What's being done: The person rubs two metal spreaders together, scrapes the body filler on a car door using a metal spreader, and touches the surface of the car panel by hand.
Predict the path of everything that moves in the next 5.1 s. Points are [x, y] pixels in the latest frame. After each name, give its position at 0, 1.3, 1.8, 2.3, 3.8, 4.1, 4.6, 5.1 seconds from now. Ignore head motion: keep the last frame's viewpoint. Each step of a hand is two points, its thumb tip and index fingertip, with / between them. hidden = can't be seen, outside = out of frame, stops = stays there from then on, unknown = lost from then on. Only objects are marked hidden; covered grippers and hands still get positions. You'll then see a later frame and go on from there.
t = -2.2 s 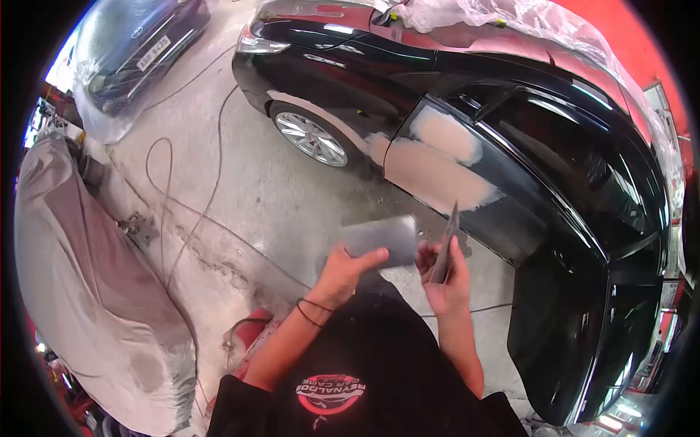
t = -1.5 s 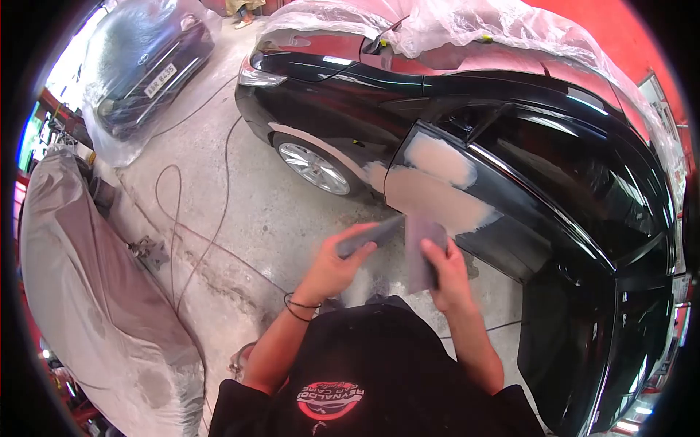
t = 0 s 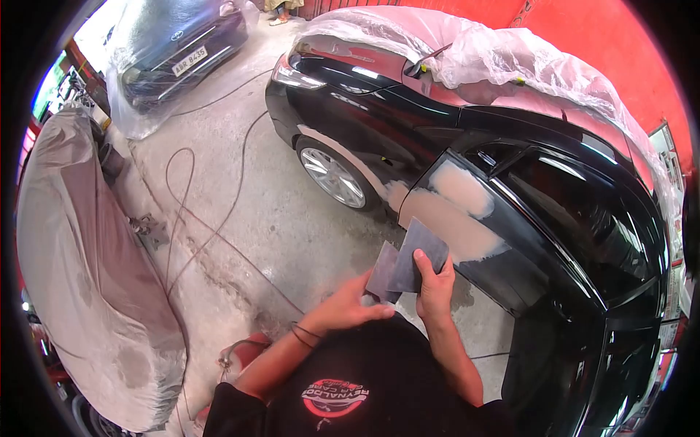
metal spreader: [384, 273] [365, 293] [377, 275] [377, 225] [346, 225] [352, 226] [350, 226] [344, 224]
metal spreader: [418, 257] [380, 285] [402, 261] [398, 246] [356, 217] [364, 221] [364, 222] [355, 218]
left hand: [394, 309]/[395, 272] [373, 313]/[379, 278] [383, 264]/[386, 268] [382, 232]/[385, 230] [348, 220]/[345, 220] [357, 221]/[355, 219] [355, 223]/[354, 221] [346, 219]/[345, 219]
right hand: [419, 252]/[427, 240] [373, 293]/[388, 276] [406, 255]/[405, 246] [404, 242]/[406, 245] [457, 237]/[469, 248] [404, 211]/[419, 220] [463, 252]/[468, 260] [421, 223]/[429, 233]

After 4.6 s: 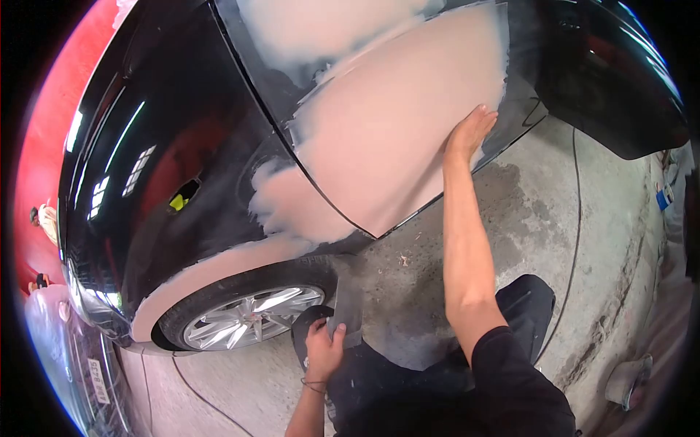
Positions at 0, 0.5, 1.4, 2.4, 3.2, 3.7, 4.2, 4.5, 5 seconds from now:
metal spreader: [346, 336] [337, 347] [344, 330] [401, 294] [399, 312] [377, 292] [413, 276] [444, 264] [407, 278]
metal spreader: [348, 306] [332, 320] [346, 300] [433, 281] [430, 277] [394, 297] [396, 311] [372, 299] [376, 305]
left hand: [342, 326]/[338, 322] [328, 341]/[328, 340] [339, 321]/[339, 318] [407, 298]/[400, 290] [408, 311]/[389, 298] [398, 305]/[395, 293] [388, 311]/[404, 301] [380, 304]/[382, 294] [385, 308]/[378, 285]
right hand: [487, 108]/[494, 115] [396, 174]/[423, 170] [377, 227]/[398, 205] [425, 278]/[430, 268] [431, 264]/[429, 263] [409, 291]/[399, 288] [428, 284]/[422, 278] [446, 257]/[445, 252] [401, 274]/[412, 264]

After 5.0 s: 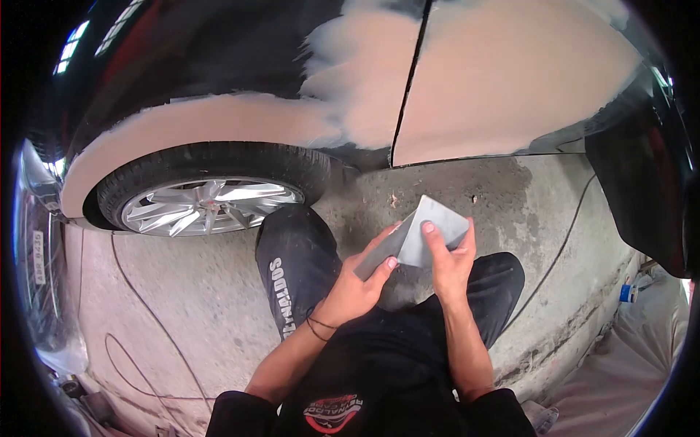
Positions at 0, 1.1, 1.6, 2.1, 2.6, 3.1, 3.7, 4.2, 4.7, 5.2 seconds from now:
metal spreader: [431, 232] [427, 269] [477, 253] [454, 256] [468, 257] [452, 253] [457, 253] [468, 247] [448, 259] [423, 281]
metal spreader: [385, 249] [405, 269] [410, 241] [421, 271] [424, 245] [416, 233] [415, 250] [433, 249] [427, 238] [386, 266]
left hand: [397, 259]/[396, 225] [408, 318]/[422, 258] [414, 249]/[409, 231] [439, 286]/[437, 260] [423, 258]/[427, 239] [418, 252]/[415, 230] [436, 277]/[436, 251] [443, 266]/[443, 228] [442, 295]/[440, 235] [397, 302]/[398, 250]
right hand: [429, 225]/[441, 219] [424, 263]/[426, 248] [493, 239]/[475, 235] [448, 259]/[462, 243] [468, 246]/[466, 234] [456, 243]/[459, 236] [449, 250]/[459, 241] [462, 238]/[474, 233] [436, 258]/[452, 252] [419, 274]/[423, 251]

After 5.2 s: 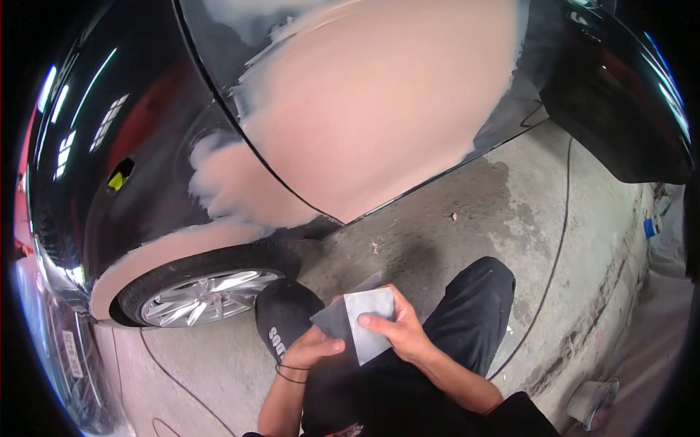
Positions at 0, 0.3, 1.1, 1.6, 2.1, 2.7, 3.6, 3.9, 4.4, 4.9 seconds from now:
metal spreader: [371, 322] [383, 323] [406, 297] [432, 287] [424, 270] [365, 295] [320, 293] [320, 294] [323, 293] [366, 261]
metal spreader: [337, 317] [352, 336] [403, 350] [354, 290] [405, 327] [348, 341] [329, 335] [328, 336] [332, 336] [381, 314]
left hand: [345, 346]/[352, 300] [363, 333]/[364, 304] [403, 354]/[399, 325] [347, 287]/[348, 280] [404, 303]/[402, 301] [341, 319]/[335, 321] [312, 315]/[308, 314] [312, 316]/[309, 315] [317, 316]/[310, 314] [355, 291]/[360, 289]
right hand: [362, 318]/[366, 297] [380, 314]/[373, 296] [411, 287]/[414, 269] [441, 275]/[433, 268] [441, 262]/[434, 249] [503, 239]/[503, 249] [520, 30]/[550, 22] [489, 71]/[516, 65] [498, 51]/[511, 64] [393, 274]/[380, 259]

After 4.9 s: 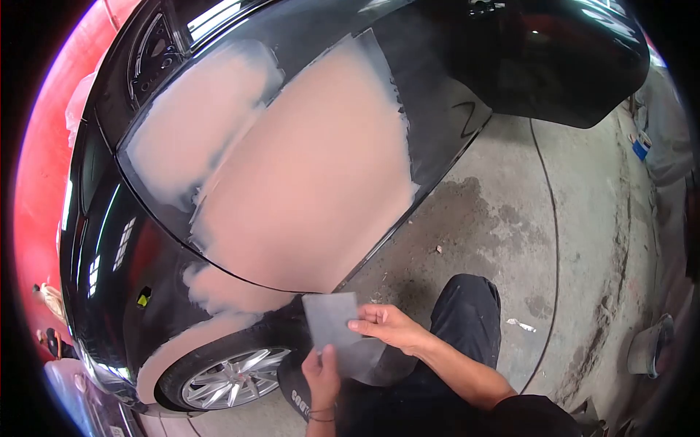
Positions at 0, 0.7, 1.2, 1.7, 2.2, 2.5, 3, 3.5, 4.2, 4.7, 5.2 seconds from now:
metal spreader: [331, 320] [434, 116] [431, 103] [434, 153] [418, 136] [435, 150] [419, 149] [413, 87] [413, 30] [384, 37] [388, 51]
metal spreader: [359, 358] [305, 382] stops
left hand: [329, 345]/[337, 343] [290, 372]/[293, 377] [290, 370]/[291, 373] [290, 368]/[293, 372] [291, 366]/[293, 374] [288, 370]/[290, 371] [291, 367]/[292, 371] [294, 371]/[296, 371] [288, 370]/[293, 373] [290, 370]/[291, 367] [288, 370]/[295, 372]
right hand: [352, 324]/[344, 316] [433, 116]/[439, 118] [423, 108]/[444, 99] [433, 151]/[441, 159] [410, 140]/[427, 131] [430, 151]/[444, 148] [413, 150]/[430, 143] [410, 91]/[429, 91] [406, 29]/[421, 28] [379, 37]/[383, 40] [382, 47]/[386, 56]

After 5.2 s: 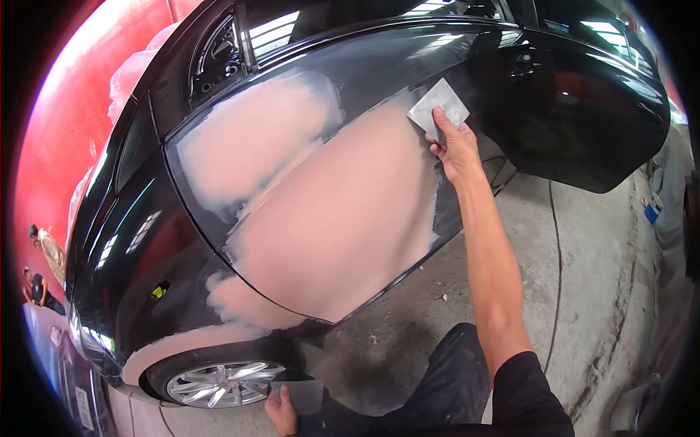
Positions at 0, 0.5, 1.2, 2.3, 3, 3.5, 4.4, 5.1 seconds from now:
metal spreader: [439, 110] [413, 109] [308, 197] [277, 245] [345, 163] [310, 127] [262, 121] [206, 161]
right hand: [434, 106]/[435, 114] [407, 107]/[410, 111] [301, 199]/[309, 195] [269, 243]/[280, 234] [341, 159]/[346, 161] [301, 128]/[320, 130] [256, 116]/[281, 121] [195, 160]/[218, 149]

